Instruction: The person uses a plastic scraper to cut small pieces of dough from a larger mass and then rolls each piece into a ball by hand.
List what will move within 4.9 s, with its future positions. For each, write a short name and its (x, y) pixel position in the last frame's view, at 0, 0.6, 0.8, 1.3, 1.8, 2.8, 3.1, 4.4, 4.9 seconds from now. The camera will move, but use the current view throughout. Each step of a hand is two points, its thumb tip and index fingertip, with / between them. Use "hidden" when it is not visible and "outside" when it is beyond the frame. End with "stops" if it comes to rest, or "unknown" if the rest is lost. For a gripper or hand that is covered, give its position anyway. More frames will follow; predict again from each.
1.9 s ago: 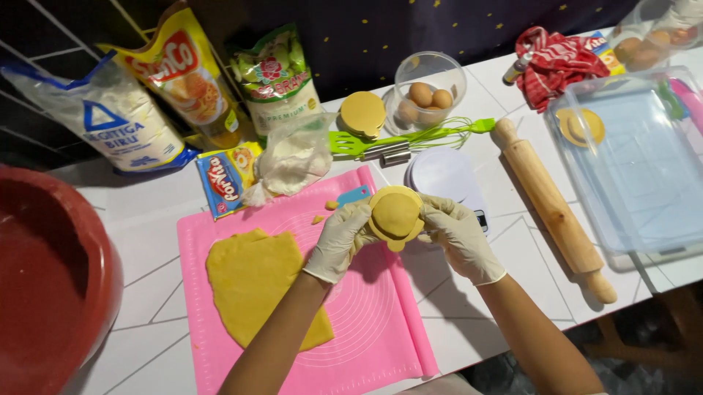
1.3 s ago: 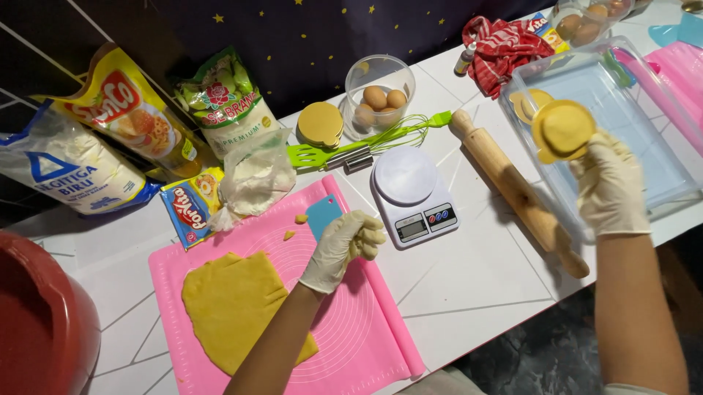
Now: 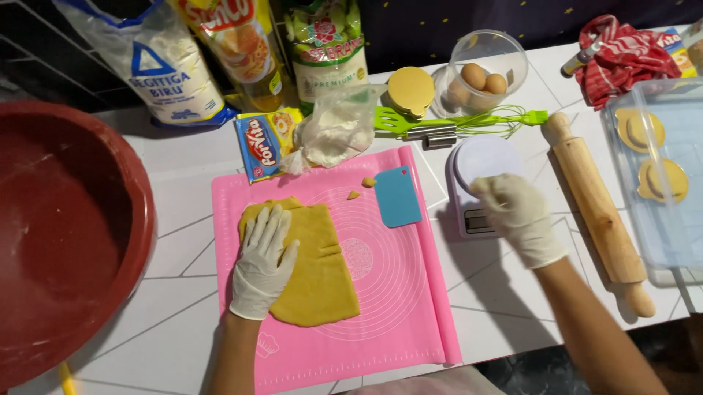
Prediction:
blue plastic scraper: (398, 196) (396, 190) (399, 189) (338, 217) (313, 210) (318, 208) (321, 208) (326, 217) (300, 242)
left hand: (297, 240)/(288, 212) (308, 241)/(297, 210) (309, 241)/(298, 209) (309, 242)/(295, 208) (313, 244)/(296, 209) (311, 243)/(295, 208) (311, 244)/(295, 208) (287, 234)/(287, 208) (262, 230)/(256, 206)
right hand: (478, 185)/(479, 192) (382, 207)/(418, 165) (390, 203)/(418, 173) (347, 237)/(349, 207) (327, 226)/(307, 209) (346, 230)/(329, 218) (351, 230)/(335, 219) (354, 224)/(341, 216) (324, 242)/(321, 241)

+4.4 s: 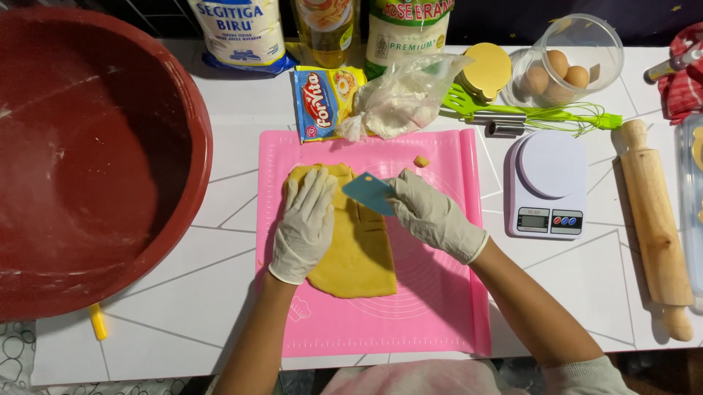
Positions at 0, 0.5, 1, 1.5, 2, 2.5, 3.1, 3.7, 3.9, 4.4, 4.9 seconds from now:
blue plastic scraper: (370, 193) (346, 214) (336, 220) (341, 225) (390, 221) (387, 192) (361, 185) (354, 155) (357, 172) (360, 194) (362, 161)
left hand: (331, 205)/(336, 178) (303, 198)/(301, 171) (306, 198)/(303, 170) stops
right hand: (399, 205)/(386, 194) (367, 219)/(364, 217) (363, 223)/(351, 218) (387, 221)/(361, 221) (427, 219)/(405, 219) (391, 205)/(384, 174) (376, 216)/(362, 197) (391, 170)/(383, 172) (388, 186)/(376, 182) (378, 214)/(364, 192) (368, 178)/(372, 161)

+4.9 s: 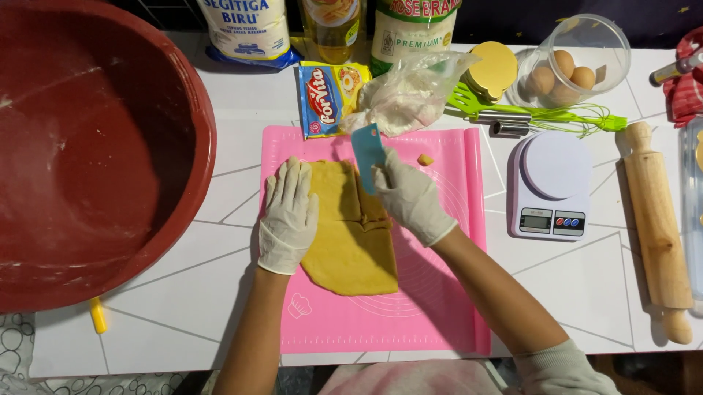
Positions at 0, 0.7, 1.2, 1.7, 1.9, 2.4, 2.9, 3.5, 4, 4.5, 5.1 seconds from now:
blue plastic scraper: (368, 157) (415, 217) (441, 187) stops
small rectangular dough piece: (370, 205) (370, 205) (380, 192) (387, 199) (426, 209) (591, 159) (552, 178) (449, 225) (442, 211) (431, 211) (428, 213)
left hand: (314, 195)/(308, 166) (368, 219)/(341, 173) (369, 222)/(342, 171) (363, 213)/(345, 171) (363, 209)/(346, 171) (361, 207)/(346, 173) (368, 208)/(356, 175) (432, 213)/(426, 208) (414, 201)/(421, 185) (412, 196)/(410, 184) (412, 197)/(408, 188)
right hand: (371, 174)/(376, 158) (391, 187)/(388, 167) (367, 190)/(376, 177) (384, 203)/(378, 181) (407, 210)/(410, 186) (602, 155)/(589, 146) (544, 165)/(542, 159) (499, 212)/(492, 205) (549, 247)/(558, 217) (542, 243)/(552, 217) (549, 244)/(556, 214)

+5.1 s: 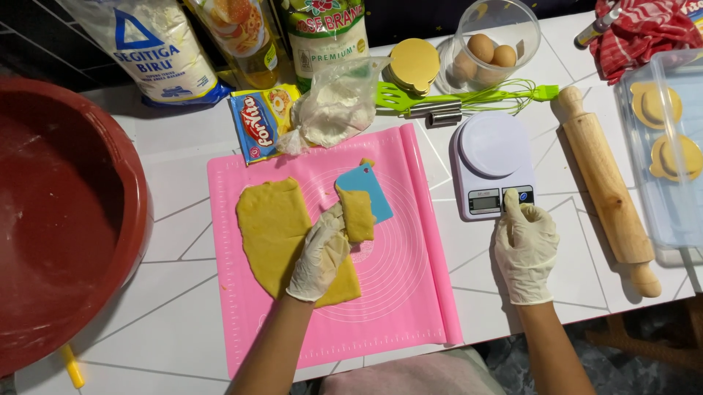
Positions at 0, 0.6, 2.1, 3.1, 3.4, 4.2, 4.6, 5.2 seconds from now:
blue plastic scraper: (368, 191) (368, 191) (368, 191) (368, 191) (368, 191) (368, 191) (348, 203) (353, 208)
small rectangular dough piece: (357, 215) (366, 218) (493, 142) stops
left hand: (345, 202)/(342, 194) (363, 229)/(357, 199) (363, 231)/(376, 221) (358, 228)/(375, 218) (357, 228)/(375, 217) (320, 215)/(326, 197) (322, 214)/(316, 193) (336, 215)/(324, 189)
right hand: (508, 221)/(507, 191) (496, 213)/(491, 192) (516, 129)/(518, 135) (587, 109)/(562, 118) (564, 118)/(552, 123) (417, 177)/(416, 173) (371, 205)/(365, 203) (362, 180)/(339, 171)

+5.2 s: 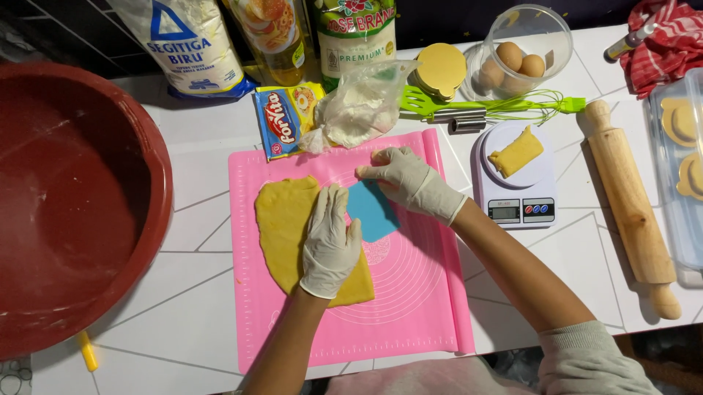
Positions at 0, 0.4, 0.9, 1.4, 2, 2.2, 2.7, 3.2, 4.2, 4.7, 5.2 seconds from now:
blue plastic scraper: (371, 212) (371, 212) (371, 212) (371, 212) (371, 212) (371, 212) (369, 209) (390, 183) (368, 171) (316, 242) (324, 247)
tiny rounded dough scrap: (378, 160) (385, 167) (416, 165) (517, 152) stops
left hand: (354, 218)/(343, 191) (356, 217)/(346, 193) (343, 213)/(336, 194) (343, 213)/(334, 193) (343, 214)/(336, 196) (345, 213)/(336, 195) (340, 211)/(339, 196) (338, 215)/(341, 198) (306, 224)/(299, 198) (279, 218)/(281, 193) (275, 219)/(264, 196)
right hand: (380, 183)/(357, 173) (378, 179)/(378, 172) (411, 171)/(408, 164) (515, 157)/(515, 148) (531, 184)/(520, 190) (419, 238)/(418, 236) (381, 251)/(374, 234) (387, 243)/(382, 210) (357, 190)/(377, 159) (330, 239)/(325, 239) (350, 240)/(337, 243)

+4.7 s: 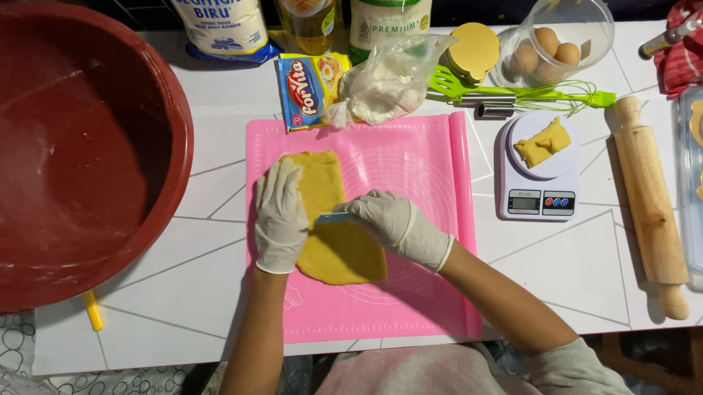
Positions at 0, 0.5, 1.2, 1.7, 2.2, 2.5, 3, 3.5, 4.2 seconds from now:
blue plastic scraper: (335, 217) (340, 224) (391, 193) (352, 181) (350, 169) (378, 160) (348, 180) (365, 157) (370, 159)
left hand: (295, 191)/(299, 166) (291, 192)/(282, 167) stops
right hand: (349, 216)/(344, 216) (366, 220)/(353, 222) (401, 206)/(397, 199) (371, 206)/(360, 188) (362, 191)/(362, 155) (386, 167)/(390, 147) (362, 195)/(361, 156) (378, 157)/(390, 127) (361, 225)/(364, 214)

